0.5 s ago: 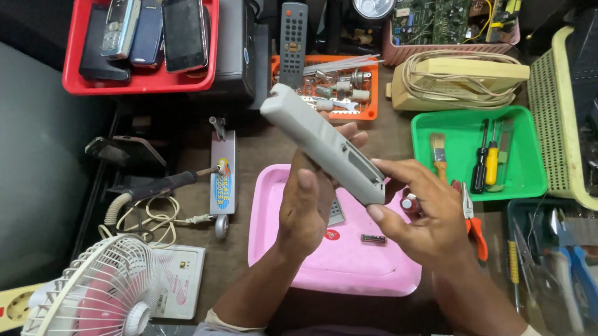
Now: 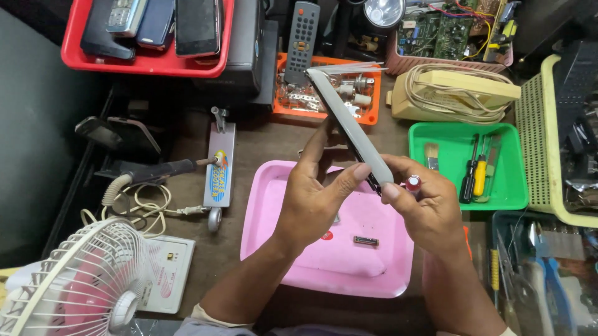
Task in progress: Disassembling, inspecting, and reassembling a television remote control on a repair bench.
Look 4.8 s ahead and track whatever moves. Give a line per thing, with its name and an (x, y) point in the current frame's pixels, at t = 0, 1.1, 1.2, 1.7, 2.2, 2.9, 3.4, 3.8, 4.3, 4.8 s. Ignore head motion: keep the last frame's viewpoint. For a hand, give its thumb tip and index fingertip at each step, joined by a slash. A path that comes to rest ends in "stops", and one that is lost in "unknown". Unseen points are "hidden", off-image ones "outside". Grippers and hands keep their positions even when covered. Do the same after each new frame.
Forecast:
light grey remote control: (350, 131) (346, 126) (345, 125) (348, 125) (349, 129) (321, 124) (310, 128) stops
clear and red tester screwdriver: (413, 185) (420, 176) (415, 177) (411, 178) (417, 183) (452, 196) (445, 212) (439, 201) (443, 190) (444, 185)
left hand: (366, 167)/(342, 115) (352, 160)/(349, 128) (353, 159)/(345, 120) (356, 158)/(348, 120) (362, 161)/(355, 134) (334, 142)/(330, 123) (326, 143)/(312, 112) (330, 149)/(305, 110) (335, 152)/(304, 111) (335, 150)/(306, 111)
right hand: (386, 186)/(375, 160) (389, 176)/(383, 150) (383, 175)/(381, 149) (380, 178)/(376, 150) (386, 183)/(380, 156) (489, 204)/(440, 173) (471, 244)/(443, 192) (446, 222)/(433, 178) (447, 196)/(435, 171) (456, 189)/(433, 166)

